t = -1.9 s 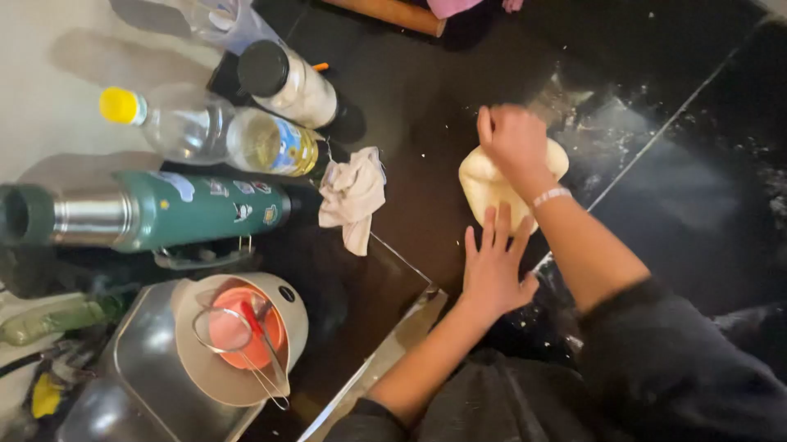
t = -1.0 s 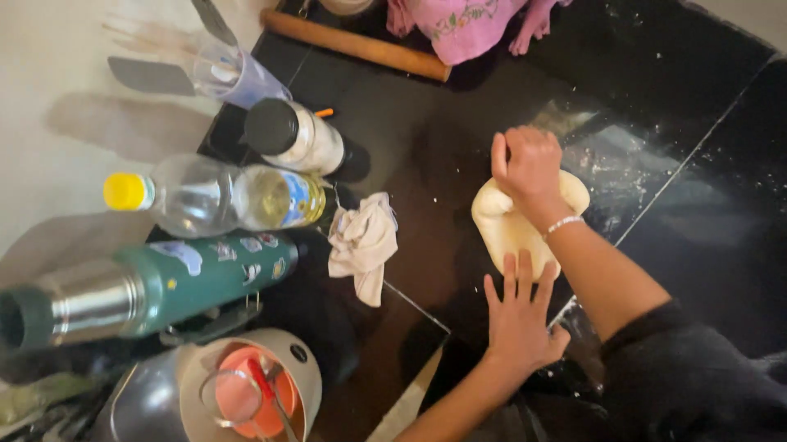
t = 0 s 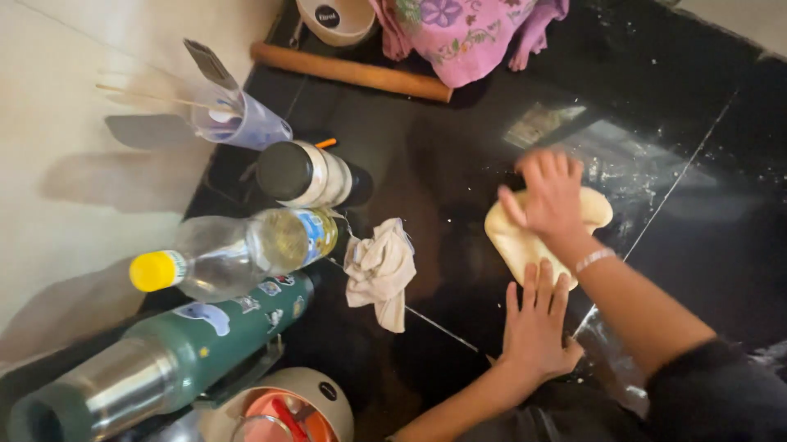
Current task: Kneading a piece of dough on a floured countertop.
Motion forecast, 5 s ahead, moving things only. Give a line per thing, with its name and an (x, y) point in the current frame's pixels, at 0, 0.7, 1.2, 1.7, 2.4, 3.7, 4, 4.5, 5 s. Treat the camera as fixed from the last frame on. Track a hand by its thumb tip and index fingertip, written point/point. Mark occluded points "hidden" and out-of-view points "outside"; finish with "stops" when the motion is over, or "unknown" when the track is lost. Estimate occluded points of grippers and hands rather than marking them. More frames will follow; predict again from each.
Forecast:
pale lump of dough: (541, 231) (549, 226) (533, 233) (533, 202) (553, 243) (554, 242) (540, 226) (528, 203) (541, 230)
left hand: (571, 341)/(559, 274) (572, 332)/(563, 274) (572, 338)/(555, 285) (574, 323)/(563, 259) (587, 321)/(563, 269) (583, 329)/(566, 284) (586, 339)/(563, 282) (580, 337)/(560, 273) (573, 339)/(563, 287)
right hand: (505, 184)/(520, 168) (502, 214)/(524, 177) (488, 226)/(516, 214) (499, 80)/(505, 91) (512, 272)/(546, 252) (525, 268)/(548, 275) (510, 226)/(538, 237) (489, 88)/(504, 107) (516, 230)/(534, 235)

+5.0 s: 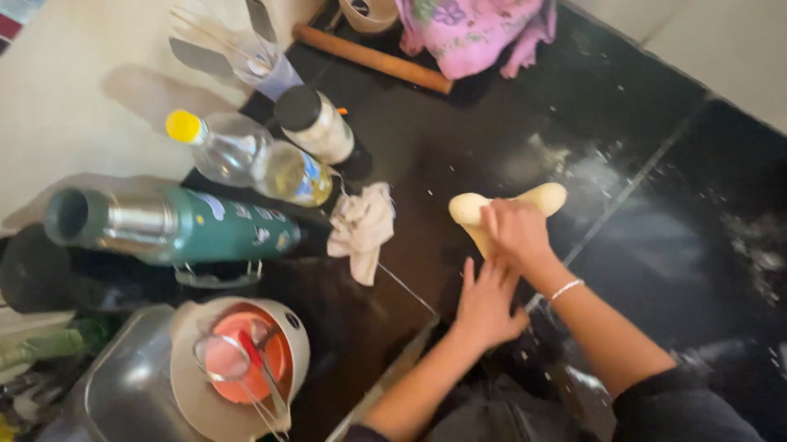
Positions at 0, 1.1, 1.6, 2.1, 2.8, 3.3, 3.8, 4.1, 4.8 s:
pale lump of dough: (502, 215) (516, 254) (517, 247) (500, 270) (503, 236) (492, 213) (502, 246) (500, 227) (494, 244)
left hand: (518, 316)/(516, 270) (487, 226)/(473, 234) (515, 233)/(506, 254) (475, 235)/(480, 240) (506, 165)/(499, 182) (514, 128)/(494, 148) (503, 209)/(502, 230) (497, 148)/(492, 157) (529, 193)/(509, 211)
right hand: (479, 209)/(497, 219) (548, 217)/(538, 220) (538, 188)/(548, 232) (511, 252)/(524, 291) (482, 277)/(505, 293) (487, 265)/(505, 283) (486, 294)/(502, 300) (487, 286)/(506, 303) (474, 290)/(505, 271)

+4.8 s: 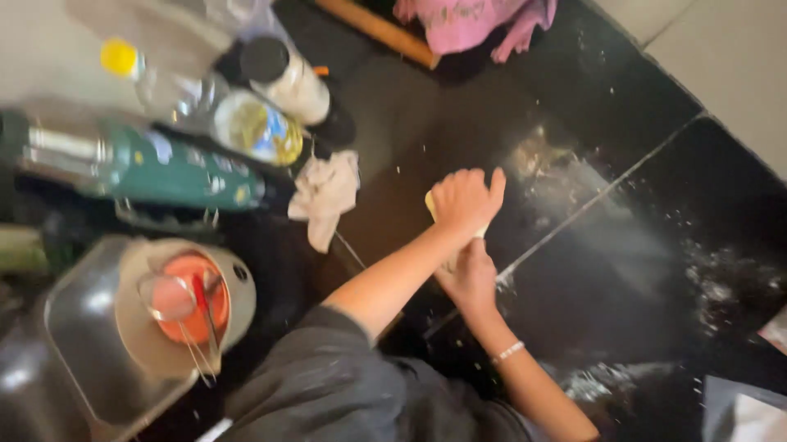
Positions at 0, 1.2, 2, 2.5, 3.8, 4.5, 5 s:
pale lump of dough: (457, 223) (472, 193) (460, 199) (477, 196) (467, 197) (456, 259) (457, 205)
left hand: (499, 175)/(479, 192) (513, 100)/(492, 117) (515, 140)/(501, 134) (549, 110)/(526, 116) (463, 217)/(458, 170) (460, 272)/(458, 272) (463, 156)/(462, 145)
right hand: (431, 267)/(465, 253) (450, 264)/(460, 263) (466, 276)/(466, 267) (452, 270)/(470, 265) (463, 215)/(478, 176) (454, 277)/(453, 269) (490, 158)/(482, 165)

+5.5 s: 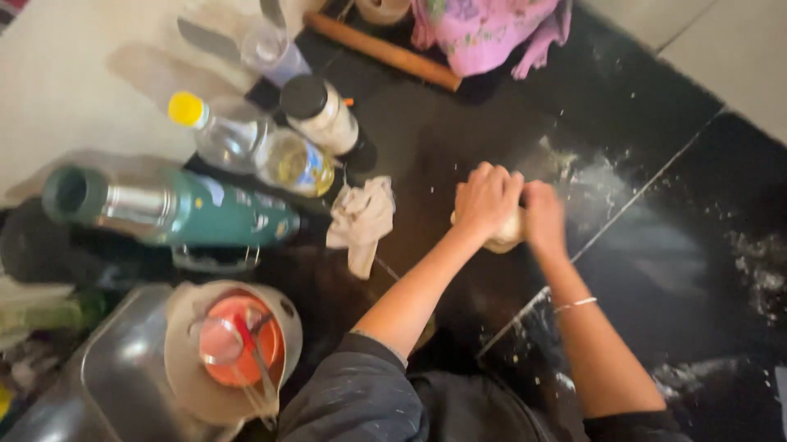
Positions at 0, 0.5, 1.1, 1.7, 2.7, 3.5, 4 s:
pale lump of dough: (498, 228) (480, 254) (489, 210) (495, 233) (521, 192) (485, 246) (498, 192)
left hand: (521, 178)/(505, 193) (484, 258)/(488, 234) (502, 162)/(492, 181) (503, 174)/(513, 193) (533, 142)/(512, 166) (493, 250)/(490, 224) (499, 150)/(491, 139)
right hand: (531, 186)/(521, 198) (492, 262)/(487, 238) (525, 173)/(517, 195) (525, 212)/(522, 199) (579, 223)/(571, 208) (497, 252)/(497, 225) (529, 161)/(524, 153)

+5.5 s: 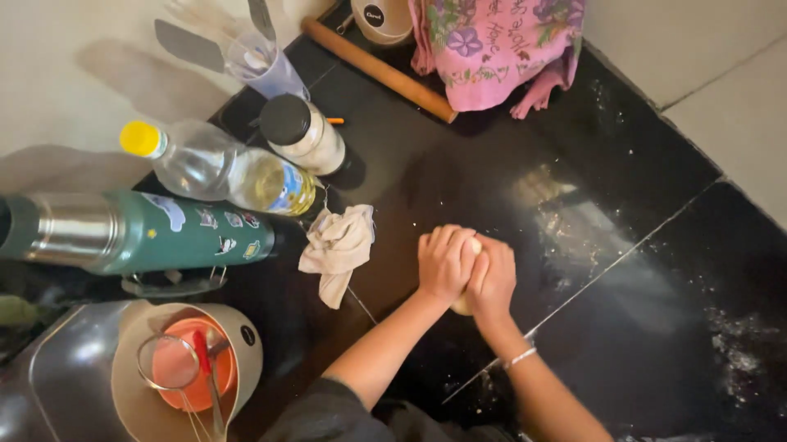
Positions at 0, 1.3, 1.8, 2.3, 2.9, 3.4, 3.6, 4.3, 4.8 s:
pale lump of dough: (467, 270) (487, 289) (499, 206) (474, 297) (496, 281) (500, 278) (483, 281) (496, 265) (503, 258)
left hand: (473, 242)/(477, 235) (487, 273)/(485, 235) (508, 146)/(507, 150) (488, 304)/(475, 323) (511, 251)/(500, 257) (472, 245)/(469, 264) (464, 241)/(470, 253) (559, 251)/(544, 212) (565, 225)/(525, 227)
right hand: (483, 253)/(471, 239) (506, 272)/(503, 253) (542, 158)/(531, 158) (487, 302)/(493, 314) (511, 251)/(514, 269) (544, 251)/(530, 259) (496, 261)/(483, 278) (645, 313)/(615, 304) (523, 282)/(528, 271)

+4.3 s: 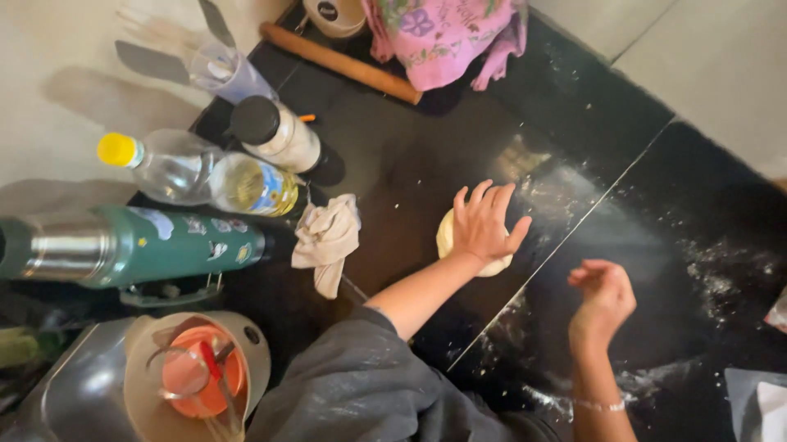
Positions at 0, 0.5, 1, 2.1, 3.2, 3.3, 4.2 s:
pale lump of dough: (473, 242) (479, 235) (466, 261) (467, 253) (470, 200) (486, 220) (459, 229)
left hand: (529, 219)/(511, 185) (531, 193)/(497, 203) (489, 206)/(475, 223) (456, 215)/(454, 217) (480, 160)/(477, 173) (478, 183)/(478, 197) (521, 235)/(514, 199)
right hand: (616, 267)/(589, 263) (503, 256)/(507, 246) (473, 274)/(479, 264) (481, 278)/(491, 250) (512, 278)/(522, 258) (503, 274)/(528, 237) (515, 283)/(538, 254)

